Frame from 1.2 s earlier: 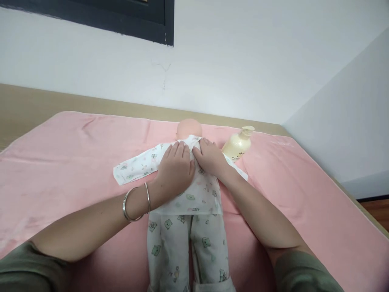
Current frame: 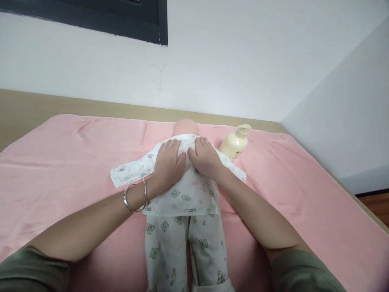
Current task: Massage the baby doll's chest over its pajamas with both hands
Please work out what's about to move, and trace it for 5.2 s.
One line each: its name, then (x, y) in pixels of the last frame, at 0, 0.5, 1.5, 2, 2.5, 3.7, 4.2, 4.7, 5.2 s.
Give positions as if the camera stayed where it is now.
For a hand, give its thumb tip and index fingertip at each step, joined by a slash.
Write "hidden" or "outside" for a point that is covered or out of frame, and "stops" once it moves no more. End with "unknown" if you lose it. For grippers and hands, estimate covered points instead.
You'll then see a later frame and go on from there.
left hand: (182, 151)/(184, 143) (181, 151)/(181, 141) (184, 156)/(187, 149) (186, 159)/(187, 148) (185, 156)/(184, 148) (179, 147)/(183, 148) (181, 149)/(181, 139) (186, 161)/(189, 146) (182, 153)/(181, 141)
right hand: (192, 146)/(195, 139) (192, 147)/(192, 143) (190, 150)/(193, 146) (191, 148)/(194, 143) (191, 147)/(194, 143) (183, 165)/(181, 148) (190, 150)/(190, 137) (190, 150)/(191, 137) (191, 151)/(194, 150)

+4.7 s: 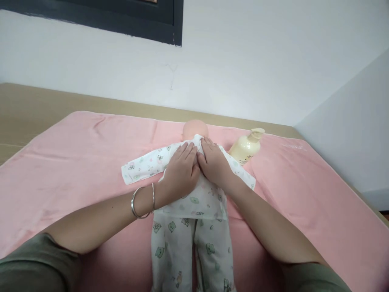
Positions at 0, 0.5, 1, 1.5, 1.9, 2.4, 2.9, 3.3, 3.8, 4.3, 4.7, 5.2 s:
left hand: (196, 163)/(199, 147) (191, 154)/(190, 143) (195, 159)/(195, 147) (194, 158)/(194, 148) (189, 148)/(192, 145) (191, 157)/(194, 146) (189, 152)/(192, 143) (188, 151)/(191, 143) (188, 152)/(192, 144) (188, 153)/(194, 144) (204, 160)/(207, 144) (225, 114)/(234, 121)
right hand: (200, 152)/(201, 139) (201, 153)/(203, 152) (200, 149)/(201, 141) (199, 150)/(201, 144) (199, 160)/(195, 153) (200, 151)/(200, 149) (200, 149)/(196, 142) (194, 154)/(195, 139) (199, 151)/(198, 133) (195, 155)/(189, 144) (235, 143)/(226, 123) (252, 115)/(255, 101)

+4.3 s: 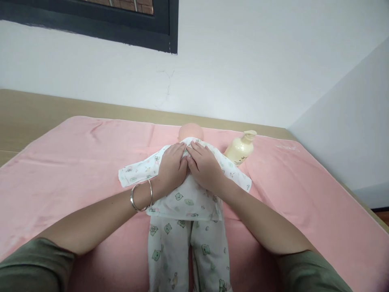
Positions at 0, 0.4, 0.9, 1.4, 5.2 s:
left hand: (184, 155)/(189, 147) (198, 161)/(201, 146) (218, 117)/(227, 124) (212, 118)/(225, 127) unknown
right hand: (190, 157)/(185, 147) (226, 144)/(218, 125) (243, 118)/(247, 105) (230, 127)/(233, 128) unknown

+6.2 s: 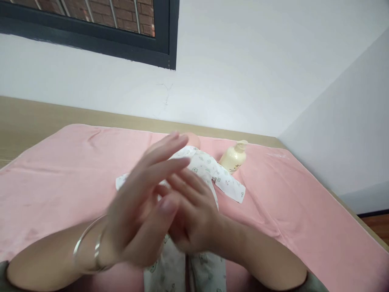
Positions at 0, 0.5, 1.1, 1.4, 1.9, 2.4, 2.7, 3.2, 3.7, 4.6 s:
right hand: (167, 210)/(147, 195) (191, 156)/(186, 149) (188, 160)/(183, 152) (183, 173)/(177, 159) (183, 174)/(177, 159) (184, 172)/(179, 158) (190, 167)/(192, 153) (193, 157)/(198, 147) (194, 159)/(194, 150) (186, 172)/(187, 157)

